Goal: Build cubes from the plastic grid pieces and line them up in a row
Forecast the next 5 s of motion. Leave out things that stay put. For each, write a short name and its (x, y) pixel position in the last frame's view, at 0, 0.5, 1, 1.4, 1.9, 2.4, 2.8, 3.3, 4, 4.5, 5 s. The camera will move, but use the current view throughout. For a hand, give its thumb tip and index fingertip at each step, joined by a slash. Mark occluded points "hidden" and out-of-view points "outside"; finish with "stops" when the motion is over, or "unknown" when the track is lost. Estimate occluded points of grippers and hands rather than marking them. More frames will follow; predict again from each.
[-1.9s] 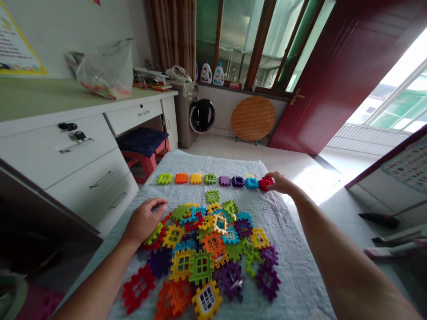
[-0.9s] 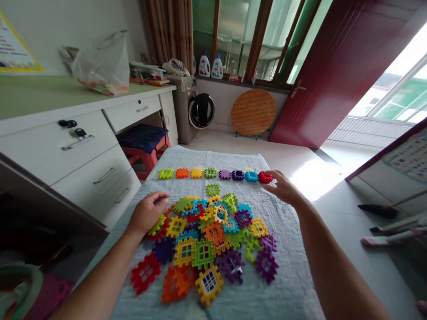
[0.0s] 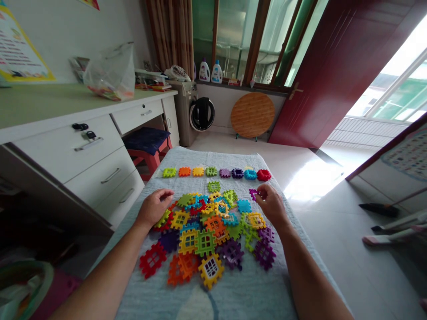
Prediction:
purple grid piece: (255, 194) (249, 204) (254, 198) (254, 200) (254, 200) (254, 200) (254, 199) (253, 198) (224, 171) stops
purple grid piece: (266, 235) (266, 235) (266, 235) (266, 235) (264, 232) (255, 197) (254, 196) (254, 195) (225, 169) stops
right hand: (255, 195)/(256, 193) (252, 201)/(253, 195) (253, 203)/(252, 193) (268, 233)/(262, 221) (270, 241)/(256, 219) (256, 204)/(252, 192) (253, 205)/(251, 192) (254, 203)/(251, 190) (226, 175)/(225, 163) (227, 178)/(221, 164) (239, 164)/(244, 148)

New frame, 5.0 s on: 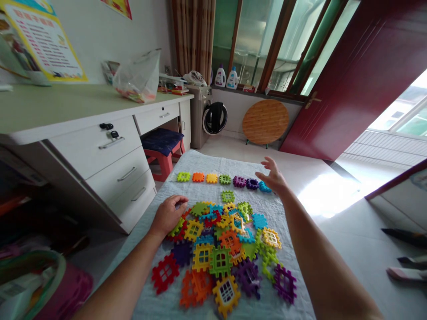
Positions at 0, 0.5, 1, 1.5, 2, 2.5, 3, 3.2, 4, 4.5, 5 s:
light blue window piece: (245, 235) (245, 235) (245, 235) (245, 235) (245, 235) (245, 235) (245, 235) (247, 234) (263, 212) (259, 212) (262, 217)
right hand: (256, 175)/(263, 159) (270, 208)/(268, 201) (266, 216)/(263, 209) (264, 217)/(261, 210) (264, 221)/(260, 214) (261, 223)/(260, 215) (254, 231)/(253, 219) (251, 242)/(250, 237) (268, 208)/(269, 210) (263, 212)/(265, 212) (261, 224)/(260, 213)

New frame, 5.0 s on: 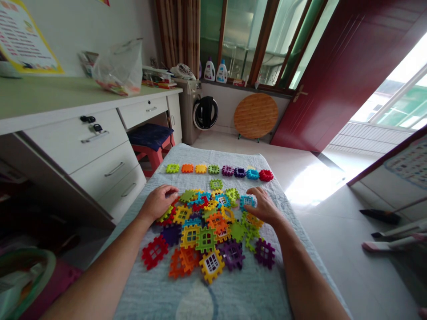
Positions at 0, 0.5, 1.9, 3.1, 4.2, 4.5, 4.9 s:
light blue solid piece: (247, 205) (247, 206) (251, 197) (253, 183) (252, 172) stops
light blue window piece: (248, 201) (248, 204) (252, 195) (253, 181) (252, 171) stops
right hand: (247, 207)/(246, 197) (248, 210)/(242, 196) (249, 203)/(249, 187) (254, 191)/(253, 181) (255, 177)/(252, 168) (255, 176)/(254, 165) (252, 192)/(249, 182)

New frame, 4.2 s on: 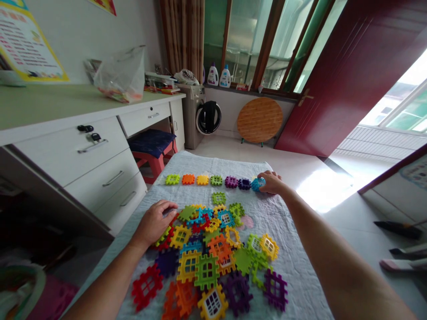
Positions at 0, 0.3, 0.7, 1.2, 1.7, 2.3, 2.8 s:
lime green grid piece: (236, 210) (236, 210) (236, 210) (236, 210) (244, 216) (257, 216) (252, 219)
light blue window piece: (225, 219) (225, 219) (225, 219) (229, 220) (232, 222) (232, 222) (234, 217)
left hand: (176, 211)/(177, 210) (176, 211)/(177, 209) (176, 211)/(177, 209) (186, 216)/(187, 214) (186, 218)/(188, 213) (183, 215)/(185, 211) (184, 215)/(185, 212)
right hand: (261, 189)/(258, 179) (261, 189)/(260, 175) (259, 209)/(255, 197) (238, 233)/(225, 216) (253, 221)/(245, 215) (258, 219)/(253, 204) (248, 218)/(244, 218)

